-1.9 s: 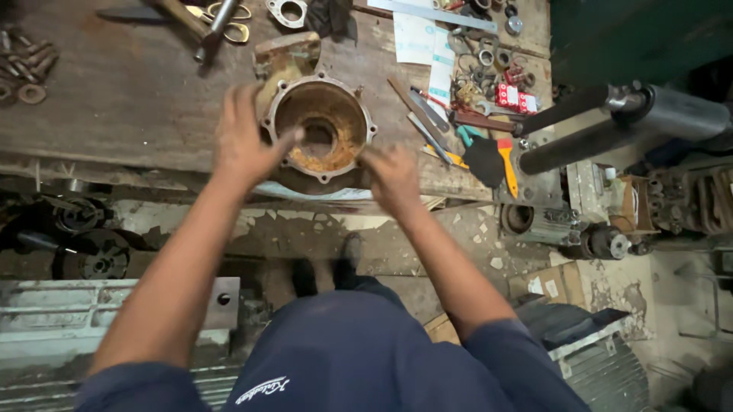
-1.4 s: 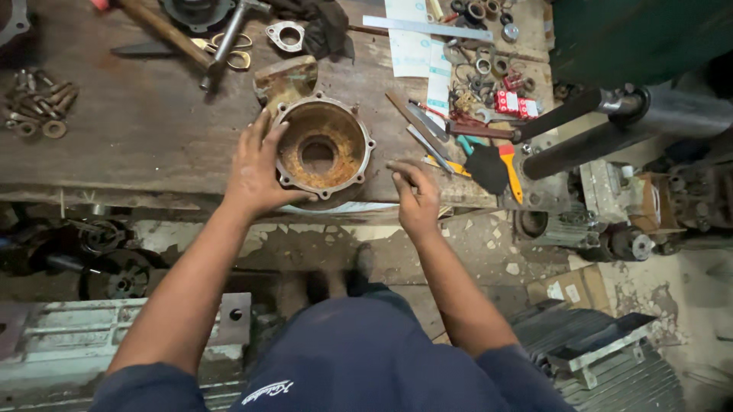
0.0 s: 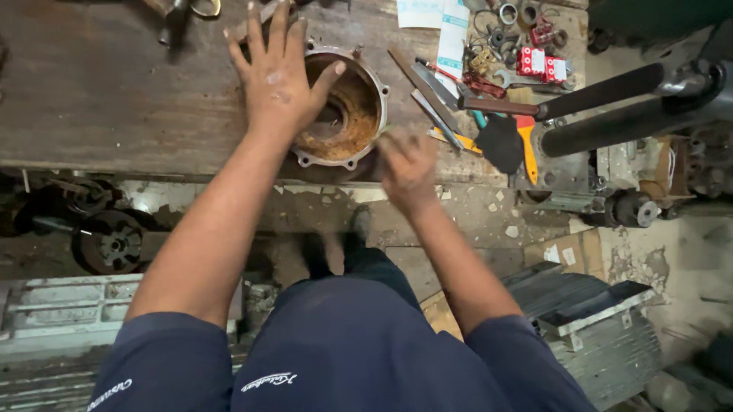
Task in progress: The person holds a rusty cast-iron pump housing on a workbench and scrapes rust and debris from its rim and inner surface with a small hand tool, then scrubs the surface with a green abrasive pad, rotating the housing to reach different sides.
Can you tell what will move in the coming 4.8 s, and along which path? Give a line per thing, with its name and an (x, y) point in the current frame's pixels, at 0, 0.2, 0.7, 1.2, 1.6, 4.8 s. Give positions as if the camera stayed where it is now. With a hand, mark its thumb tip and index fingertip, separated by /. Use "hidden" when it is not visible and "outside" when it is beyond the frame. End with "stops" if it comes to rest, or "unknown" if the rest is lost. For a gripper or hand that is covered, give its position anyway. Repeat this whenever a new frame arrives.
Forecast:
green abrasive pad: (383, 133) (374, 141) (361, 153) (364, 156) (371, 147) (385, 139)
left hand: (341, 65)/(296, 22) (350, 70)/(298, 10) (347, 70)/outside (342, 68)/outside (339, 71)/(289, 3) unknown
right hand: (383, 166)/(369, 152) (386, 166)/(369, 153) (375, 174)/(358, 157) (383, 169)/(368, 154) (379, 169)/(363, 151) (398, 144)/(390, 132)

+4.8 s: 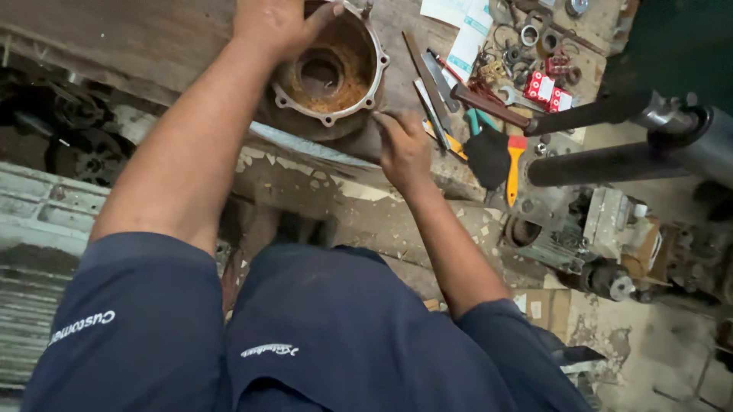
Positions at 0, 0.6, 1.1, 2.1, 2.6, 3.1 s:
rusty cast-iron pump housing: hidden (317, 61) (317, 61) (332, 72) stops
green abrasive pad: (377, 116) (359, 165) (379, 127) (360, 111) (370, 121) hidden
right hand: (389, 126)/(384, 109) (370, 188)/(367, 172) (382, 144)/(375, 128) (358, 148)/(348, 114) (367, 149)/(357, 123) (413, 142)/(419, 123)

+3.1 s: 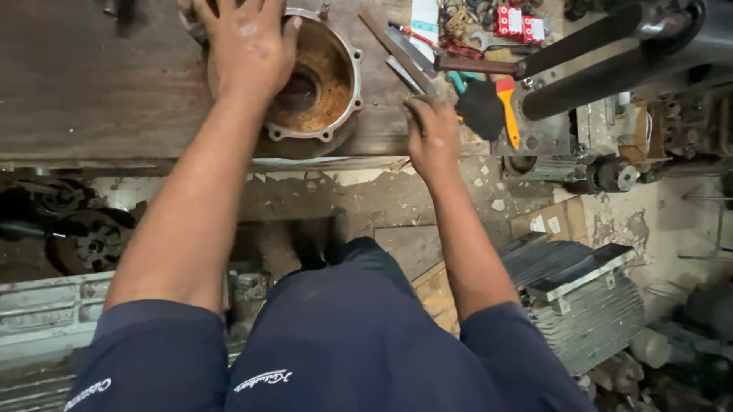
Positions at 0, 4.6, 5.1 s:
long flat metal file: (397, 54) (452, 149) (450, 152)
right hand: (403, 119)/(403, 100) (379, 103)/(398, 110) (380, 112)/(399, 111)

